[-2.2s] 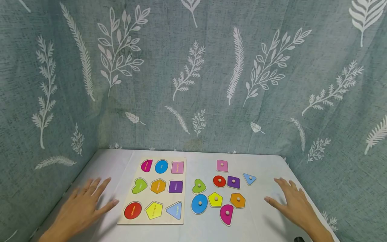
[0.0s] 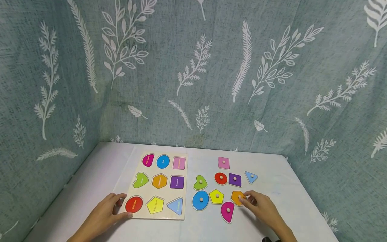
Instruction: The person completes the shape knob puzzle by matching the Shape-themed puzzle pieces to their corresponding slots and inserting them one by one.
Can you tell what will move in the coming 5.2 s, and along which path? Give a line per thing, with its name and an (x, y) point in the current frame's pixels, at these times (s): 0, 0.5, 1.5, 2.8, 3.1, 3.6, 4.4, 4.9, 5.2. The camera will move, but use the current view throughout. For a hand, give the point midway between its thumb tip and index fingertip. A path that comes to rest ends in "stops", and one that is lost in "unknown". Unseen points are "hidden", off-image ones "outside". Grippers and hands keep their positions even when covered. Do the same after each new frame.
light blue triangle puzzle piece: (251, 177) (251, 177) (251, 177) (250, 177) (250, 177) (250, 176) (243, 179) (234, 180) (229, 180)
right hand: (235, 197) (240, 188) (250, 179) (247, 177) (247, 177) (248, 176) (240, 178) (231, 178) (226, 179)

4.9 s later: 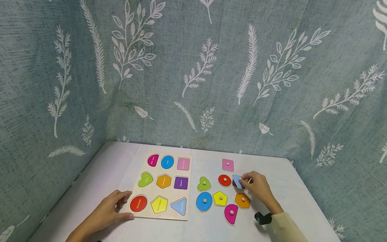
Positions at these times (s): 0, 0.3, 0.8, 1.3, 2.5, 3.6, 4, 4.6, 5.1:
light blue triangle puzzle piece: (238, 182) (233, 182) (224, 184) (216, 186) (196, 197) (179, 205) stops
right hand: (235, 180) (230, 181) (221, 183) (213, 185) (192, 194) (177, 203) (175, 205) (175, 204) (189, 198)

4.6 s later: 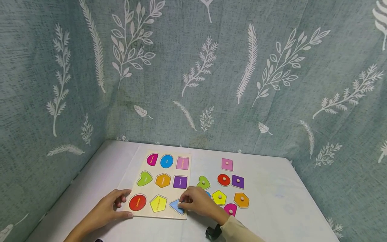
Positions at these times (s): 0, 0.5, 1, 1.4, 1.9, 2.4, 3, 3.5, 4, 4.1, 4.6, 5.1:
yellow pentagon puzzle piece: (220, 198) (220, 198) (220, 198) (220, 198) (220, 198) (220, 198) (219, 196) (212, 196) (207, 198) (205, 198) (198, 198) (189, 200)
right hand: (174, 203) (188, 197) (207, 196) (215, 197) (215, 197) (214, 197) (214, 195) (208, 195) (202, 197) (200, 197) (194, 197) (185, 199)

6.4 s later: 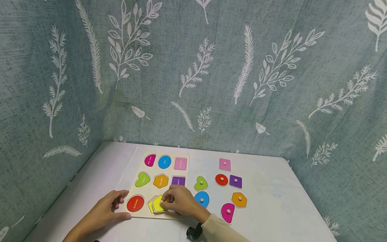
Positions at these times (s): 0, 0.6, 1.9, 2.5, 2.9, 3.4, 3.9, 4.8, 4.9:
right hand: (157, 203) (153, 203) (153, 203) (172, 190) (188, 184) (207, 181) (216, 179) stops

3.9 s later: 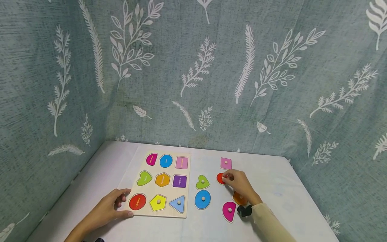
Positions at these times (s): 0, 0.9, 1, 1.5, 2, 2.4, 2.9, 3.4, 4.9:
red circle puzzle piece: (223, 179) (223, 178) (222, 178) (221, 179) (216, 179) (208, 180) (200, 181) (191, 182) (154, 193)
right hand: (217, 178) (218, 178) (218, 178) (217, 178) (211, 179) (205, 179) (196, 180) (187, 182) (151, 194)

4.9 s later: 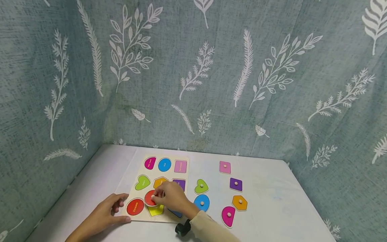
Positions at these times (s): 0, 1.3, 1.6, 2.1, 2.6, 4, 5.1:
red circle puzzle piece: (152, 198) (135, 207) stops
right hand: (149, 198) (132, 205) (131, 205) (136, 201) (160, 191) (221, 175) (231, 183)

